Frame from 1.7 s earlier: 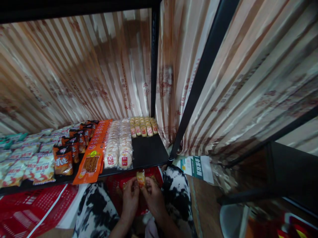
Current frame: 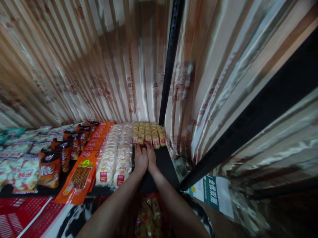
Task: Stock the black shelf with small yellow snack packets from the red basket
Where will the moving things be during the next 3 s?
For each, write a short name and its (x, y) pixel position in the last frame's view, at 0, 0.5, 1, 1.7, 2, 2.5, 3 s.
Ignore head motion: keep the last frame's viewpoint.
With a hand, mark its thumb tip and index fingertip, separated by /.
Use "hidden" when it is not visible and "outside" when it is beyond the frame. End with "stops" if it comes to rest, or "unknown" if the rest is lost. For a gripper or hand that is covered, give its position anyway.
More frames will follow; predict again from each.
left hand: (143, 149)/(140, 143) (143, 147)/(142, 141) (144, 148)/(142, 142) (146, 150)/(146, 144) (147, 150)/(148, 144) (147, 152)/(148, 147) (147, 168)/(149, 161)
right hand: (144, 150)/(143, 142) (146, 149)/(143, 143) (147, 149)/(144, 144) (149, 150)/(146, 143) (150, 151)/(146, 144) (149, 152)/(145, 145) (151, 167)/(142, 158)

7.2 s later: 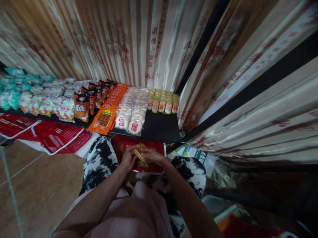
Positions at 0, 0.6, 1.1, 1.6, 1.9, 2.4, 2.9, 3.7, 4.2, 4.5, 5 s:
small yellow snack packet: (139, 155) (142, 152) (148, 152) (153, 144) (150, 140) (150, 129) (151, 120) (151, 111) (151, 108) stops
left hand: (136, 152)/(136, 147) (139, 150)/(140, 147) (144, 144)/(145, 147) (148, 148)/(148, 144) (149, 146)/(147, 142) (149, 137)/(148, 131) (156, 131)/(151, 121) (159, 127)/(155, 116) (160, 124)/(155, 113) (160, 123)/(156, 113) (158, 121)/(157, 112)
right hand: (141, 154)/(140, 154) (142, 158)/(140, 156) (148, 158)/(146, 156) (153, 139)/(154, 134) (149, 133)/(151, 128) (151, 128)/(152, 124) (151, 119)/(152, 116) (152, 113)/(153, 108) (154, 114)/(153, 107) stops

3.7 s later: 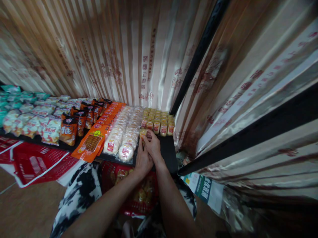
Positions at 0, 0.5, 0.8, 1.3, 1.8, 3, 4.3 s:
left hand: (152, 154)/(148, 140) (153, 149)/(147, 136) (153, 148)/(148, 135) (151, 145)/(150, 135) (150, 143)/(150, 134) (151, 144)/(151, 134) (153, 145)/(153, 138)
right hand: (144, 136)/(145, 130) (146, 136)/(145, 128) (148, 137)/(146, 129) (149, 136)/(146, 130) (149, 136)/(146, 130) (150, 136)/(147, 131) (151, 139)/(148, 134)

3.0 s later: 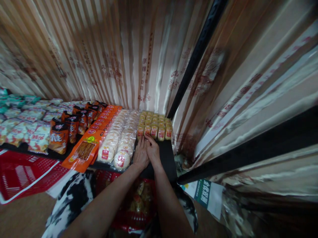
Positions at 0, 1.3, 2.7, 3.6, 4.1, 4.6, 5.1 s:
left hand: (149, 149)/(148, 139) (150, 151)/(150, 143) (126, 203)/(132, 188) (121, 212)/(123, 215) unknown
right hand: (148, 141)/(144, 136) (149, 144)/(145, 140) (127, 190)/(126, 194) (129, 198)/(131, 197) unknown

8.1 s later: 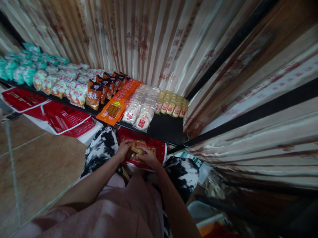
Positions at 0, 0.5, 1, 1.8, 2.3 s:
small yellow snack packet: (138, 149) (138, 148) (142, 146) (151, 142) (159, 135)
left hand: (133, 145)/(134, 142) (133, 148)/(136, 141) (138, 151)/(141, 143) (150, 150)/(150, 141) (158, 142)/(156, 135)
right hand: (137, 155)/(136, 149) (140, 152)/(138, 146) (145, 149)/(145, 140) (155, 142)/(157, 135) (159, 139)/(165, 133)

